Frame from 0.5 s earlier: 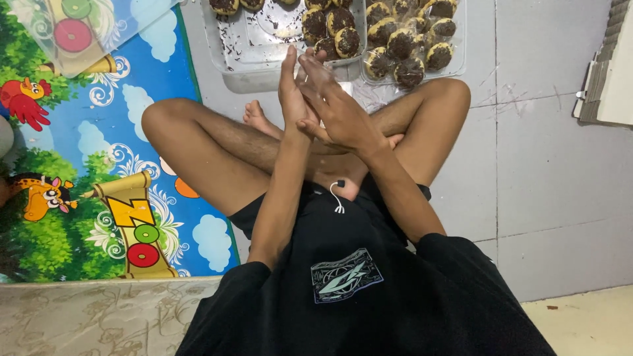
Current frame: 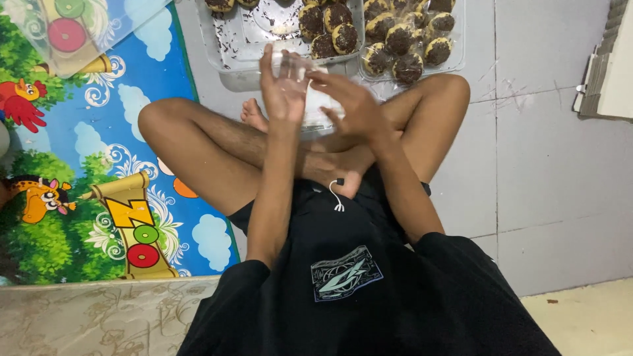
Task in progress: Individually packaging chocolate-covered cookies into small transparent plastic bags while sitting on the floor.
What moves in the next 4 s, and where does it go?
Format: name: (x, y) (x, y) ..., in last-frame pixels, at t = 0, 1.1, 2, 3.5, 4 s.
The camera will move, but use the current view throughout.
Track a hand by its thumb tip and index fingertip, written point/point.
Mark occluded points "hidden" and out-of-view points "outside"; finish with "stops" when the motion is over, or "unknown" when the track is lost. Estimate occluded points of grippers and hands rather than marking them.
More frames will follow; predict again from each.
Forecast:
small transparent plastic bag: (292, 75) (304, 105) (308, 105) (304, 105) (277, 87)
chocolate-covered cookie: (344, 39) (341, 40) (269, 36) (264, 33) (322, 16)
left hand: (272, 54)/(273, 46) (296, 83)/(296, 83) (297, 85)/(299, 85) (294, 84)/(294, 84) (252, 66)/(264, 57)
right hand: (319, 104)/(313, 77) (329, 50)/outside (267, 44)/(258, 2) (271, 50)/(269, 18) (328, 35)/(327, 12)

